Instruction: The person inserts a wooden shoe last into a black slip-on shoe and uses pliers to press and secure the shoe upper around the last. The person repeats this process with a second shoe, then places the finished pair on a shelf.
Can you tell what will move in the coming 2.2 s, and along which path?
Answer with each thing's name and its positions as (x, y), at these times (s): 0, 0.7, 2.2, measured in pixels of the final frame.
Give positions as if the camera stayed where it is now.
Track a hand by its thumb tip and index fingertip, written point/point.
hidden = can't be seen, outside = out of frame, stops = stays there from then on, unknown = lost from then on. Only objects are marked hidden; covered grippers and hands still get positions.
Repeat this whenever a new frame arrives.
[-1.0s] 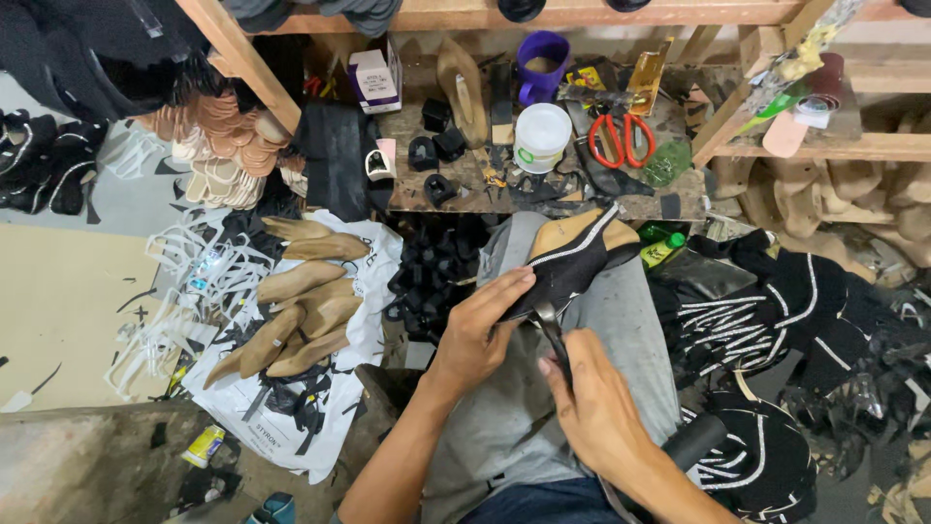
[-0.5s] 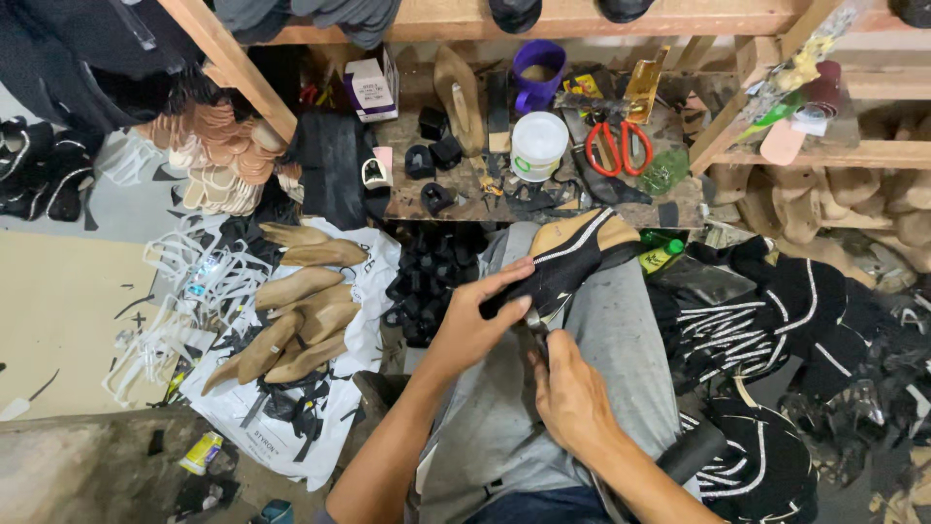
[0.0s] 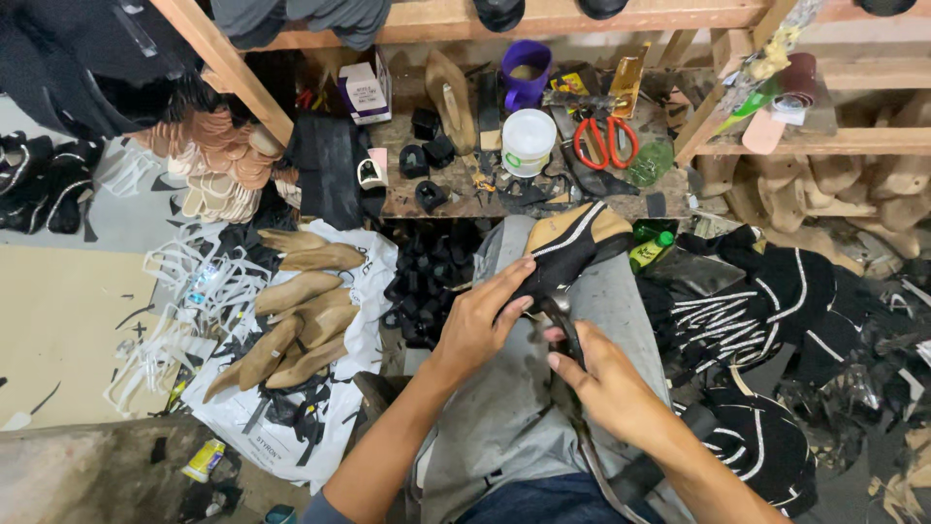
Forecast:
black slip-on shoe on wooden last: (561, 256) (574, 250) (582, 240)
metal lasting pliers: (566, 330) (565, 319) (568, 300)
left hand: (526, 300)/(529, 262) (537, 292)/(548, 252) (551, 263)/(551, 230)
right hand: (552, 358)/(553, 337) (584, 356)/(584, 335) (576, 325)/(578, 307)

